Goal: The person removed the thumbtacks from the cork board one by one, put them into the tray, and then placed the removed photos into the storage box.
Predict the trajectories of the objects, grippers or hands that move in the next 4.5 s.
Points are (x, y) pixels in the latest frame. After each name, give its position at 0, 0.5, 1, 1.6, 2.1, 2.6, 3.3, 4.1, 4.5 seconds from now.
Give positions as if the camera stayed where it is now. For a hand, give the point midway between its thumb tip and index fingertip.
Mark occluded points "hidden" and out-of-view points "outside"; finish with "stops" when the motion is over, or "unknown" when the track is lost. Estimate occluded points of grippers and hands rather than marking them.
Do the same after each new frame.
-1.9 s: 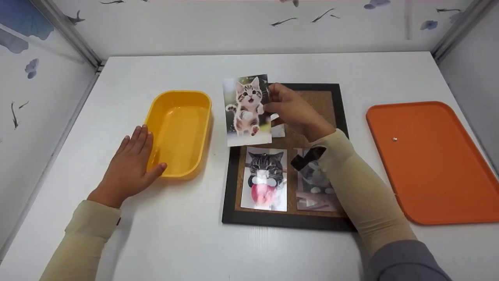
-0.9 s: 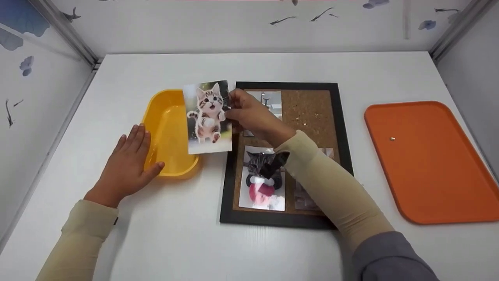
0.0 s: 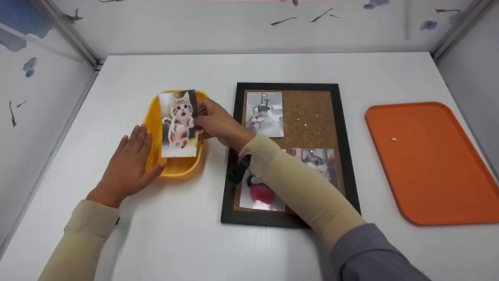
tabby kitten photo: (179, 124) (170, 128) (166, 132) (167, 140) (164, 137) (164, 140) (167, 138) (175, 142) (174, 142)
right hand: (197, 117) (187, 121) (182, 125) (180, 129) (180, 128) (177, 131) (173, 139) (186, 149) (195, 149)

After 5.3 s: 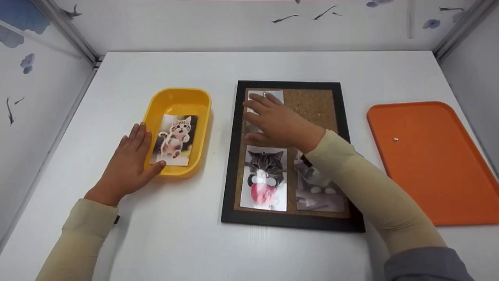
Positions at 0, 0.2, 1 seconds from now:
left hand: (163, 148) (161, 143) (262, 132)
right hand: (249, 130) (269, 125) (309, 111)

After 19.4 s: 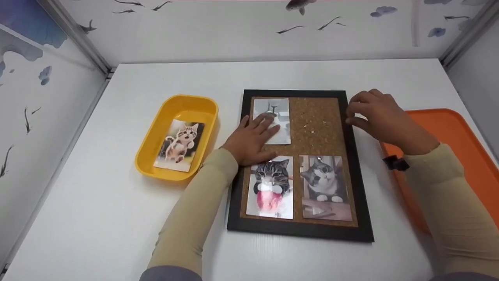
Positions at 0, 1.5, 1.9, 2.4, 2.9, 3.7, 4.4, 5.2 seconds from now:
silver thumbtack: (347, 120) (406, 134) (416, 140) (417, 146) (417, 150) stops
right hand: (351, 123) (409, 140) (418, 144) (419, 148) (419, 153) (421, 151) (405, 143) (369, 133)

